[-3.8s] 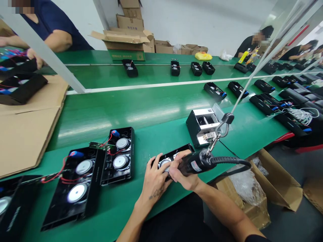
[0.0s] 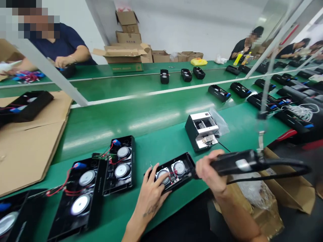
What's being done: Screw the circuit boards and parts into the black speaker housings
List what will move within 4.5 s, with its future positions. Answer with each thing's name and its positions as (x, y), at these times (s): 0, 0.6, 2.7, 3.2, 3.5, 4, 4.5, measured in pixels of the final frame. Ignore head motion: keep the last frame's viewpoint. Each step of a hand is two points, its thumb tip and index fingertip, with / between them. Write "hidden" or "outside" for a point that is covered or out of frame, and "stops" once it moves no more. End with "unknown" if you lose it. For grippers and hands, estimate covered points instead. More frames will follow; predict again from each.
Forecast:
black electric screwdriver: (230, 165) (220, 156) hidden hidden hidden (223, 147) (206, 137)
black speaker housing: (171, 175) (168, 177) (169, 178) (170, 180) (170, 179) (167, 169) (166, 173)
left hand: (169, 187)/(166, 189) (178, 180)/(177, 179) (180, 182)/(180, 185) (181, 185)/(181, 187) (180, 184)/(180, 186) (172, 174)/(175, 171) (172, 182)/(178, 178)

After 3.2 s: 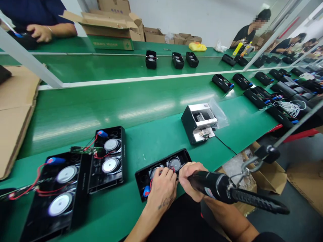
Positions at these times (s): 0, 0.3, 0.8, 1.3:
black electric screwdriver: hidden hidden (220, 141) (203, 130)
black speaker housing: (164, 173) (164, 172) (161, 163) (160, 167)
left hand: (175, 178)/(176, 180) (174, 177)/(175, 179) (167, 168)/(170, 164) (166, 175)/(173, 171)

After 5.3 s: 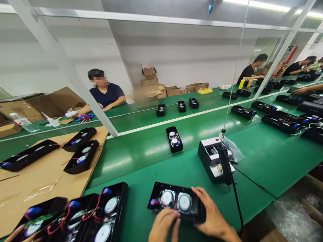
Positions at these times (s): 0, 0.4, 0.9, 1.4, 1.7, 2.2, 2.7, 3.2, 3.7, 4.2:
black speaker housing: (176, 201) (185, 198) (185, 197) (186, 200) (187, 200) (185, 191) (185, 191) (184, 191) (184, 189) (184, 188)
left hand: (168, 221)/(174, 211) (166, 210)/(166, 203) (172, 208)/(172, 202) (178, 220)/(182, 212) (180, 221)/(184, 214) (182, 205)/(173, 203) (182, 204)/(172, 202) (181, 203)/(172, 200) (179, 200)/(173, 199) (181, 199)/(173, 198)
right hand: (199, 220)/(191, 188) (204, 215)/(197, 198) (186, 207)/(187, 208) (193, 213)/(188, 219) (194, 222)/(190, 221) (187, 200)/(178, 195) (183, 201)/(179, 196) (182, 204)/(181, 196) (183, 202)/(178, 191) (181, 203)/(179, 193)

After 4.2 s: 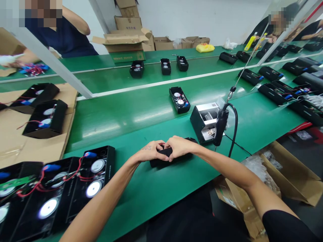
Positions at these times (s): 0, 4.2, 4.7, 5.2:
black electric screwdriver: (221, 126) (235, 137) (199, 159) (200, 161)
black speaker housing: (173, 152) (180, 158) (178, 156) (179, 156)
left hand: (169, 160)/(162, 160) (179, 168)/(175, 169) (178, 167)/(178, 162) (176, 167)/(176, 165)
right hand: (169, 163)/(167, 155) (214, 138)/(219, 132) (175, 165)/(180, 154) (174, 165)/(180, 157)

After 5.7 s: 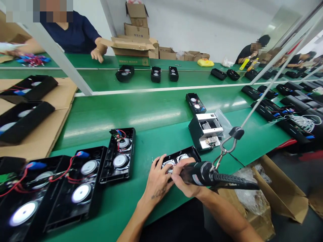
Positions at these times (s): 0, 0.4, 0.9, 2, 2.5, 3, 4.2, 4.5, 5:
black electric screwdriver: (197, 173) (195, 174) (193, 174) hidden (225, 179) (225, 143) (220, 140) stops
black speaker housing: (177, 163) (177, 164) (177, 164) (177, 164) (171, 164) (163, 159) (183, 104) stops
black speaker housing: (119, 155) (119, 155) (119, 155) (119, 155) (119, 155) (119, 155) (138, 158) (161, 164) (172, 160)
left hand: (173, 176)/(175, 174) (172, 175)/(174, 174) (172, 176)/(174, 175) (173, 177)/(176, 175) (172, 177)/(169, 177) (146, 174)/(154, 172) (149, 175)/(154, 166) (165, 182)/(171, 177) (153, 174)/(155, 169)

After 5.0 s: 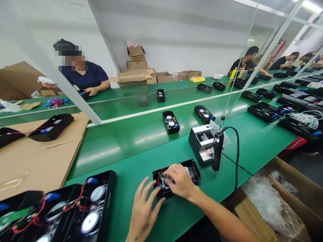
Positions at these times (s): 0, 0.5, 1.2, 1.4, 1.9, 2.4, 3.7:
black speaker housing: (176, 177) (173, 189) (173, 189) (172, 189) (177, 187) (177, 182) (174, 178)
left hand: (158, 194)/(159, 188) (165, 207)/(166, 209) (166, 204)/(169, 202) (167, 202)/(171, 199) (171, 205)/(174, 197) (171, 204)/(173, 198) (169, 191)/(160, 191)
right hand: (165, 179)/(163, 176) (182, 191)/(177, 195) (175, 219)/(172, 202) (179, 204)/(175, 203) (180, 201)/(177, 205) (180, 197)/(171, 201) (171, 190)/(167, 183)

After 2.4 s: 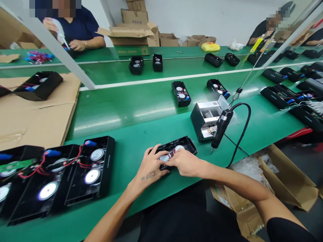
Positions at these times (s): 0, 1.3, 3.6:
black electric screwdriver: (222, 128) (222, 128) (200, 153)
left hand: (166, 170)/(168, 166) (165, 160)/(156, 159) (172, 163)/(176, 161)
right hand: (175, 166)/(166, 168) (167, 159)/(164, 153) (169, 160)/(176, 151)

